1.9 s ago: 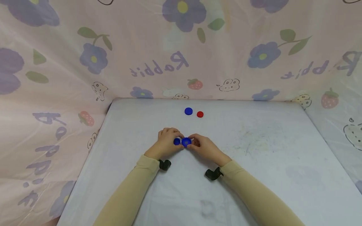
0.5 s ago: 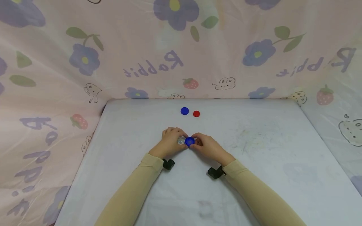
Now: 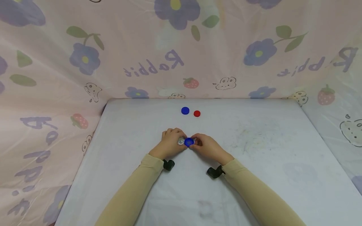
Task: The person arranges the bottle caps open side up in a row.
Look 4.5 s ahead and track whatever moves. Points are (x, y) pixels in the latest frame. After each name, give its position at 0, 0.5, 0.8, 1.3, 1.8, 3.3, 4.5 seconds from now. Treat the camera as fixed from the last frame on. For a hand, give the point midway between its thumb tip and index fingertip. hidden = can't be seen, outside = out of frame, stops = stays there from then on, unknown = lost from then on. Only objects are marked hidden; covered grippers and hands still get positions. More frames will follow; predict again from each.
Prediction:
red bottle cap: (197, 114) (197, 114) (197, 114) (197, 114) (197, 113) (198, 120) (194, 127)
left hand: (188, 143) (189, 139) (191, 131) (198, 119) (200, 118) (200, 124) (194, 129)
right hand: (192, 144) (194, 140) (198, 133) (207, 115) (201, 115) (201, 121) (197, 129)

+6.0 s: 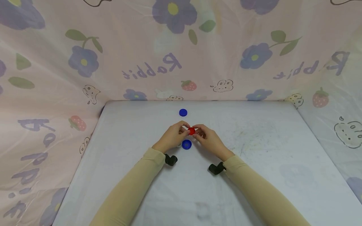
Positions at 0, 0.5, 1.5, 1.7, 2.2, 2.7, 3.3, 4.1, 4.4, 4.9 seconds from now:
red bottle cap: (192, 131) (192, 133) (196, 141) (196, 143) stops
left hand: (192, 131) (192, 135) (197, 143) (196, 145) (196, 145) (196, 145) (190, 133) (184, 117) stops
right hand: (194, 132) (195, 134) (197, 144) (198, 144) (197, 145) (197, 145) (196, 134) (190, 115) (190, 114) (187, 116)

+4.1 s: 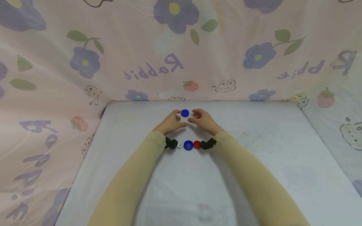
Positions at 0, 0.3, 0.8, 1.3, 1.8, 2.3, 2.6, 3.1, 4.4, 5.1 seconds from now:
large blue bottle cap: (185, 113) (185, 113) (184, 114) (184, 120) (184, 120) (186, 120) (191, 122) (196, 131) stops
left hand: (185, 118) (183, 117) (185, 120) (183, 123) (184, 122) (188, 120) (193, 121) (197, 132) stops
right hand: (192, 115) (192, 115) (189, 117) (188, 121) (187, 122) (190, 122) (195, 124) (199, 133) (202, 133) (204, 134)

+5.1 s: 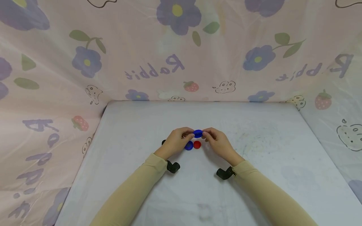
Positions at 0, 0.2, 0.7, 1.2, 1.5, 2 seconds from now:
large blue bottle cap: (197, 134) (197, 134) (198, 134) (198, 135) (201, 136) (205, 138)
left hand: (196, 135) (197, 134) (196, 134) (197, 134) (202, 137) (206, 140)
right hand: (204, 134) (204, 134) (204, 134) (204, 135) (207, 136) (209, 140)

